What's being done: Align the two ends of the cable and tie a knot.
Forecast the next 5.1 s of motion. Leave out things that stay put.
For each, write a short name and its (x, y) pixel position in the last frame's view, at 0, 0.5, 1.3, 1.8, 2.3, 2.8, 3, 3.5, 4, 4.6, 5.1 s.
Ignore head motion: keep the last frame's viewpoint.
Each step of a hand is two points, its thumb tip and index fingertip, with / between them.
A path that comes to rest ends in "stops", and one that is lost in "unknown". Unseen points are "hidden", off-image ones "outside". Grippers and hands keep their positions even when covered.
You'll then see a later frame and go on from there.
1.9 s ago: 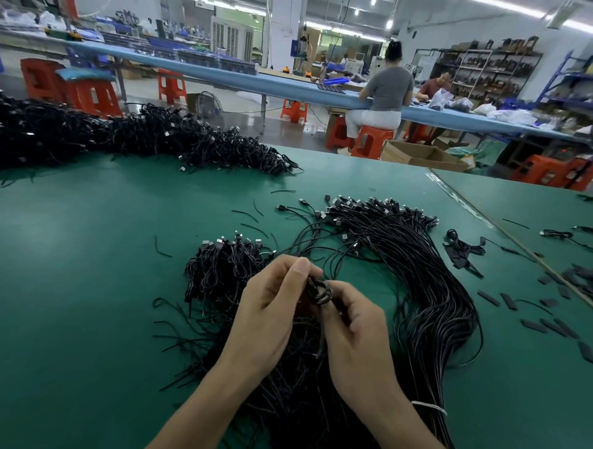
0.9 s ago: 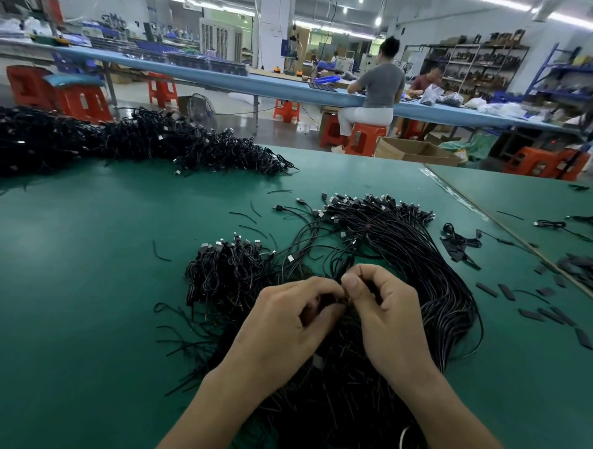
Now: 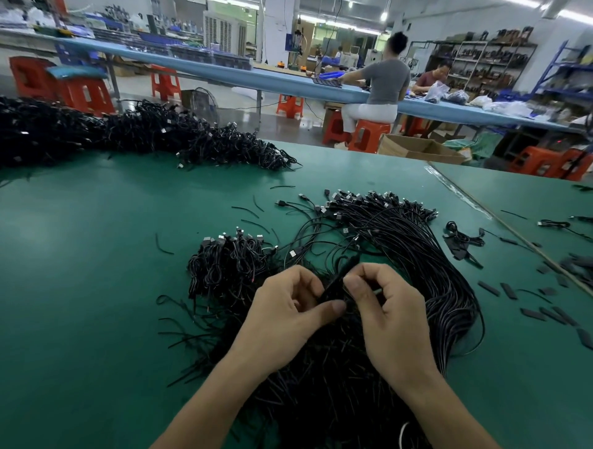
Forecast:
black USB cable: (337, 285) (320, 282) (258, 259) hidden hidden hidden hidden hidden hidden hidden hidden
black USB cable: hidden hidden hidden hidden (311, 283) (303, 287) (323, 268) (336, 282) (307, 289) (285, 308) (325, 303)
left hand: (347, 306)/(324, 296) (323, 303)/(315, 280) (273, 262)/(278, 246) unknown
right hand: (349, 273)/(343, 280) (308, 307)/(302, 316) (372, 286)/(364, 272) unknown

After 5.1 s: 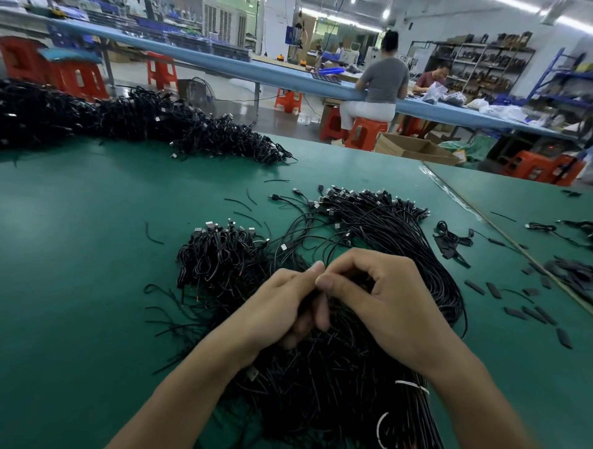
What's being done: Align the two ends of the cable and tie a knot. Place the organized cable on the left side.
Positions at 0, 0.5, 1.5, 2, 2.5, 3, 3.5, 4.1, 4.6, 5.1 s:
black USB cable: (312, 294) (285, 279) (305, 293) (296, 282) (267, 256) (276, 262) (265, 259) (302, 286) (292, 267) (299, 273)
black twist tie: hidden hidden hidden hidden hidden hidden hidden (281, 253) (253, 260) (270, 266)
left hand: (323, 258)/(323, 323) (284, 229)/(317, 236) (312, 271)/(318, 307) (294, 241)/(299, 298) (258, 225)/(281, 266) (274, 233)/(277, 272) (246, 226)/(282, 279) (305, 259)/(337, 248) (280, 229)/(326, 241) (295, 239)/(290, 293)
right hand: (315, 279)/(321, 290) (296, 310)/(300, 336) (311, 288)/(318, 292) (313, 270)/(325, 281) (311, 342)/(325, 336) (332, 318)/(328, 316) (314, 321)/(321, 327) (314, 264)/(304, 258) (306, 270)/(303, 267) (300, 293)/(298, 297)

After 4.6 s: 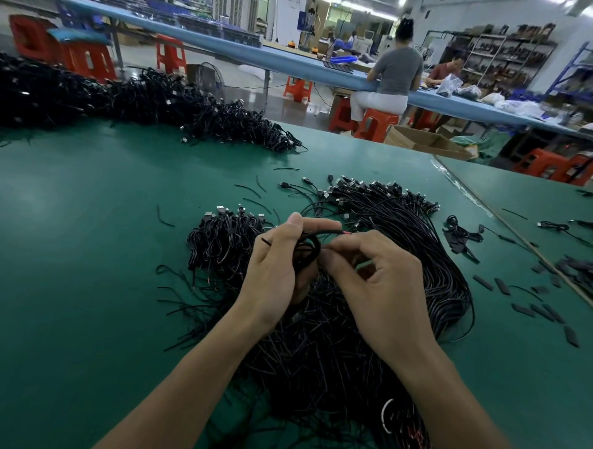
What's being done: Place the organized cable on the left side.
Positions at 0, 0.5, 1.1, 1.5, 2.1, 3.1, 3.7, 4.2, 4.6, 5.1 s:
black USB cable: (306, 251) (312, 257) (330, 301) (323, 305) (323, 295) (314, 252) (330, 251) (339, 258) (327, 248) (332, 248)
black twist tie: (268, 243) (283, 250) hidden hidden hidden hidden hidden hidden hidden hidden
left hand: (295, 212)/(342, 226) (308, 224)/(302, 277) (357, 339)/(358, 324) (342, 330)/(329, 324) (335, 293)/(340, 284) (321, 222)/(344, 257) (309, 244)/(338, 247) (349, 271)/(328, 260) (306, 245)/(340, 237) (341, 267)/(343, 243)
right hand: (319, 254)/(317, 251) (312, 277)/(310, 281) (316, 287)/(314, 276) (314, 291)/(316, 291) (332, 269)/(332, 277) (326, 267)/(324, 276) (331, 257)/(330, 265) (353, 246)/(353, 252) (328, 257)/(328, 262) (335, 263)/(327, 274)

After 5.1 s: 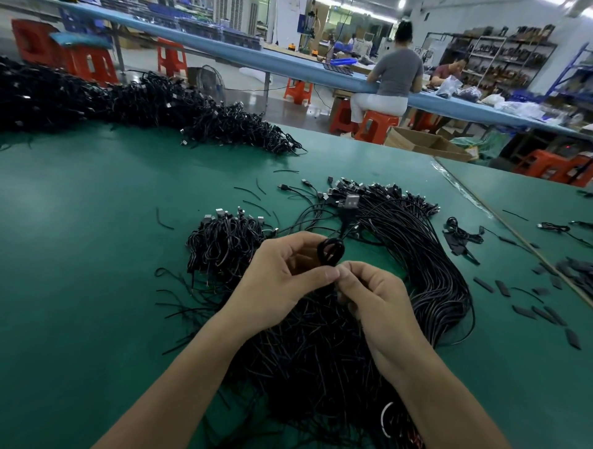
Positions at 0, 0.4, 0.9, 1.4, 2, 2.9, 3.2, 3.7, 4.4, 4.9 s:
black USB cable: (331, 252) (304, 241) (241, 230) hidden hidden hidden hidden hidden hidden hidden
black USB cable: hidden hidden hidden (400, 271) (356, 265) (330, 258) (331, 247) (324, 245) (344, 265) (299, 282)
left hand: (341, 271)/(342, 247) (305, 262)/(302, 231) (253, 226)/(244, 222) (304, 235)/(304, 238) (351, 243)/(358, 250) (320, 217)/(302, 241) (318, 231)/(304, 239) (321, 256)/(294, 260) (339, 261)/(312, 313) (300, 235)/(330, 250)
right hand: (335, 267)/(326, 278) (334, 280)/(330, 293) (397, 308)/(397, 304) (400, 274)/(394, 286) (322, 297)/(358, 327) (364, 280)/(361, 254) (333, 252)/(343, 282) (340, 280)/(344, 300) (358, 251)/(356, 275) (312, 288)/(310, 311)

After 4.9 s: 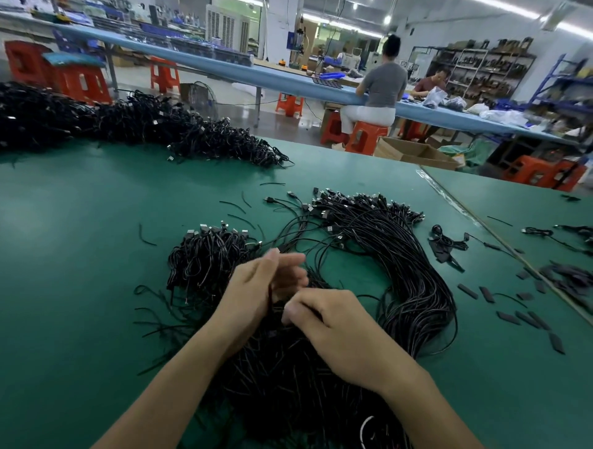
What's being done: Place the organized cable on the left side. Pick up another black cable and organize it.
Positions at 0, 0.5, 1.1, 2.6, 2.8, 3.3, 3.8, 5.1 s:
black USB cable: (273, 296) (281, 283) (293, 292) (271, 260) (292, 291) (284, 296) (288, 300) (257, 268)
left hand: (275, 249)/(306, 262) (296, 256)/(287, 301) (298, 253)/(307, 307) (280, 250)/(296, 260) (304, 258)/(307, 313) (299, 256)/(276, 304) (306, 275)/(293, 319) (246, 239)/(266, 284)
right hand: (285, 302)/(284, 326) (306, 265)/(302, 288) (301, 272)/(303, 288) (293, 298)/(291, 322) (311, 272)/(312, 281) (303, 293)/(310, 283) (301, 294)/(311, 299) (312, 322)/(312, 332)

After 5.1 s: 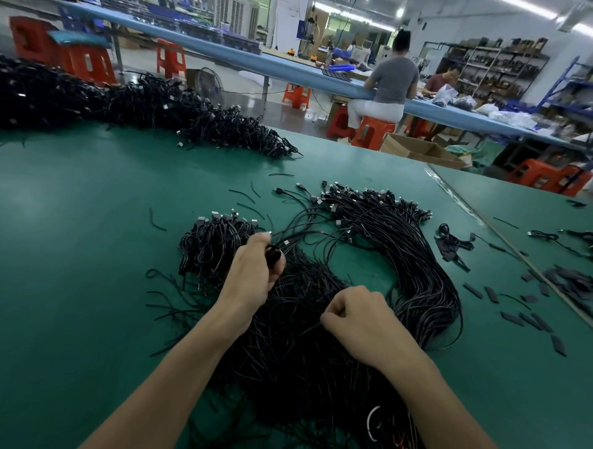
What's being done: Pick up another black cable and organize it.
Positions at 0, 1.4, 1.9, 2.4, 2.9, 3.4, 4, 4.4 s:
black USB cable: (272, 256) (299, 267) (295, 263) (304, 268) (332, 293) (315, 313) (318, 277) (319, 259)
black twist tie: (315, 325) (277, 233) (278, 248) (278, 263) (302, 283) hidden hidden hidden
left hand: (263, 228)/(282, 273) (302, 239)/(318, 256) (285, 222)/(320, 265) (306, 245)/(304, 289) (341, 289)/(321, 308) (340, 345)/(326, 333) (332, 273)/(339, 263) (314, 247)/(309, 260)
right hand: (323, 313)/(323, 322) (315, 257)/(298, 254) (305, 270)/(302, 276) (306, 292)/(303, 294) (307, 288)/(305, 294) (306, 303)/(303, 303) (332, 256)/(333, 262) (317, 263)/(310, 262)

